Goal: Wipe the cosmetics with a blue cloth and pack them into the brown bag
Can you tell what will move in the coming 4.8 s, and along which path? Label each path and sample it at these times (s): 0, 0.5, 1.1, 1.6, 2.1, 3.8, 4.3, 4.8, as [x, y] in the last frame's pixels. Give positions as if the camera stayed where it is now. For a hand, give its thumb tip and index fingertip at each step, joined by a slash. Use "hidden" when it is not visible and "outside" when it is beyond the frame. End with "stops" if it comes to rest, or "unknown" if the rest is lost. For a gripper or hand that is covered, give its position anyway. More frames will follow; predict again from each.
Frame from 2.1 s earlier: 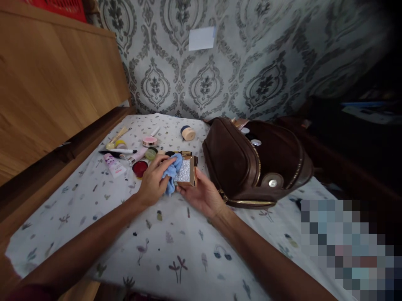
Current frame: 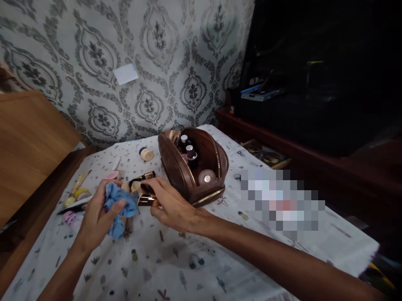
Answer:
blue cloth: [120, 207] [122, 213] [140, 206] [146, 202] [149, 200] [150, 204] stops
square gold compact: [143, 194] [142, 195] [152, 187] [157, 189] [160, 193] [157, 192] [172, 211] [174, 219]
left hand: [124, 193]/[123, 187] [137, 208]/[134, 179] [142, 199]/[138, 179] [146, 199]/[144, 182] [149, 206]/[147, 183] [160, 204]/[157, 187] [145, 178]/[142, 174] [176, 231]/[175, 203]
right hand: [155, 205]/[139, 189] [159, 200]/[141, 191] [188, 152]/[187, 149] [194, 144]/[193, 145] [192, 141]/[194, 143] unknown

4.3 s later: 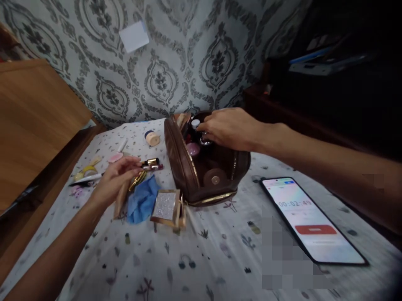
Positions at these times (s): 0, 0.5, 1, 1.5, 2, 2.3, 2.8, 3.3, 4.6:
square gold compact: [168, 208] [171, 213] [154, 198] [160, 210] [170, 219] [171, 219] [171, 218] [157, 199] [155, 144]
left hand: [140, 169]/[139, 163] [171, 227]/[174, 197] [141, 184]/[162, 188] [167, 224]/[165, 190] [169, 235]/[173, 202] [181, 243]/[175, 205] [174, 235]/[171, 204] [151, 195]/[155, 184] [149, 145]/[158, 129]

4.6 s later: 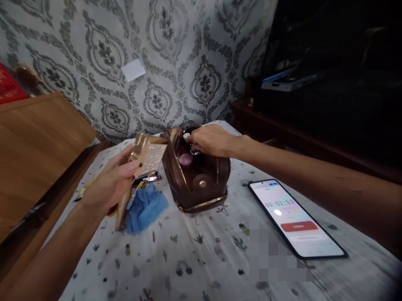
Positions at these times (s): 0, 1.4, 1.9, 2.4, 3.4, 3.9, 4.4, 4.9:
square gold compact: [149, 156] hidden hidden hidden hidden hidden [199, 175] [199, 175]
left hand: [143, 156]/[152, 144] [187, 182]/[189, 187] [190, 182]/[192, 183] unknown
right hand: [194, 146]/[191, 145] [197, 145]/[192, 145] [198, 144]/[195, 145] [196, 146]/[193, 144] [195, 145]/[193, 142] [192, 145]/[192, 143] [194, 146]/[190, 142] [199, 136]/[198, 141]

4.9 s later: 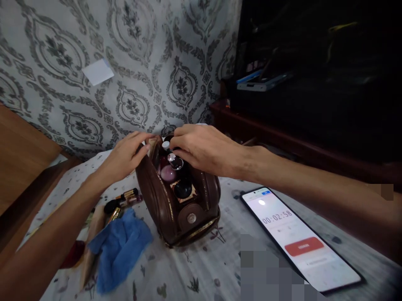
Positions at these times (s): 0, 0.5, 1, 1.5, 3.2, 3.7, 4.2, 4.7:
blue cloth: [119, 249] [119, 249] [119, 249] [119, 249] [119, 249] [119, 243] [112, 248] [108, 244]
red and gold jar: [73, 254] [73, 254] [73, 254] [73, 254] [73, 254] [73, 254] [73, 254] [79, 246]
brown leather cosmetic bag: [179, 191] [179, 190] [179, 191] [179, 191] [183, 180] stops
left hand: [151, 144]/[156, 138] [164, 143]/[165, 141] [160, 138]/[162, 136] [152, 135]/[154, 139] [106, 214]/[105, 201] [99, 246]/[100, 223] [80, 256]/[93, 240] [83, 245]/[76, 241]
right hand: [176, 149]/[176, 154] [194, 141]/[194, 150] [193, 145]/[193, 153] [198, 148]/[201, 157] [135, 297]/[131, 295] [114, 258]/[108, 245] [109, 245]/[109, 236] [106, 249]/[102, 241]

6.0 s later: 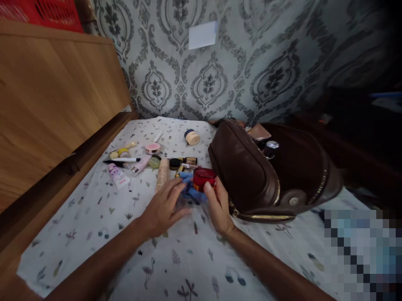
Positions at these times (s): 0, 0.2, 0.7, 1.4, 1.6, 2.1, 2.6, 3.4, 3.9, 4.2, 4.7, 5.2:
blue cloth: [192, 187] [192, 185] [184, 178] [180, 197] [187, 198] [186, 199] [188, 199] [195, 197] [186, 196] [199, 209] [188, 191] [188, 194]
red and gold jar: [204, 179] [209, 177] [207, 179] [193, 203] [198, 202] [194, 198] [197, 201] [201, 196] [204, 194] [204, 193] [192, 205] [208, 189]
left hand: [191, 210]/[188, 184] [203, 220]/[197, 190] [176, 181]/[178, 181] [184, 183]/[189, 184] [190, 190]/[194, 180] [188, 188]/[194, 182] [185, 188]/[188, 183] [189, 199]/[196, 189] [190, 197]/[184, 201] [191, 208]/[196, 207] [182, 194]/[188, 195] [180, 197]/[186, 194]
right hand: [204, 182]/[197, 176] [218, 173]/[203, 173] [201, 183]/[205, 173] [184, 215]/[191, 191] [186, 211]/[197, 191] [188, 210]/[195, 183] [191, 212]/[198, 187] [191, 208]/[193, 192] [193, 201]/[204, 181] [196, 198]/[206, 185] [185, 214]/[192, 199] [198, 197]/[204, 179]

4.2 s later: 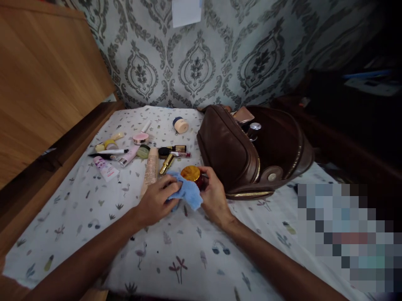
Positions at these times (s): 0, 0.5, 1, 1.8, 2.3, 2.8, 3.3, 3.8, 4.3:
blue cloth: [187, 191] [175, 176] [177, 179] [178, 196] [178, 196] [178, 196] [178, 196] hidden hidden
red and gold jar: [192, 177] [181, 190] [195, 173] [213, 175] outside [287, 132] hidden hidden hidden
left hand: [178, 192]/[184, 191] [170, 180]/[176, 180] [169, 183]/[175, 180] [172, 169]/[179, 161] [242, 167]/[273, 160] [228, 168]/[269, 159] [230, 170]/[261, 162] stops
right hand: [184, 182]/[193, 169] [173, 199]/[180, 184] [185, 180]/[192, 164] [202, 192]/[211, 165] [399, 128]/[390, 106] [282, 144]/[278, 123] [239, 156]/[228, 152] [231, 151]/[221, 149] [226, 150]/[221, 151]

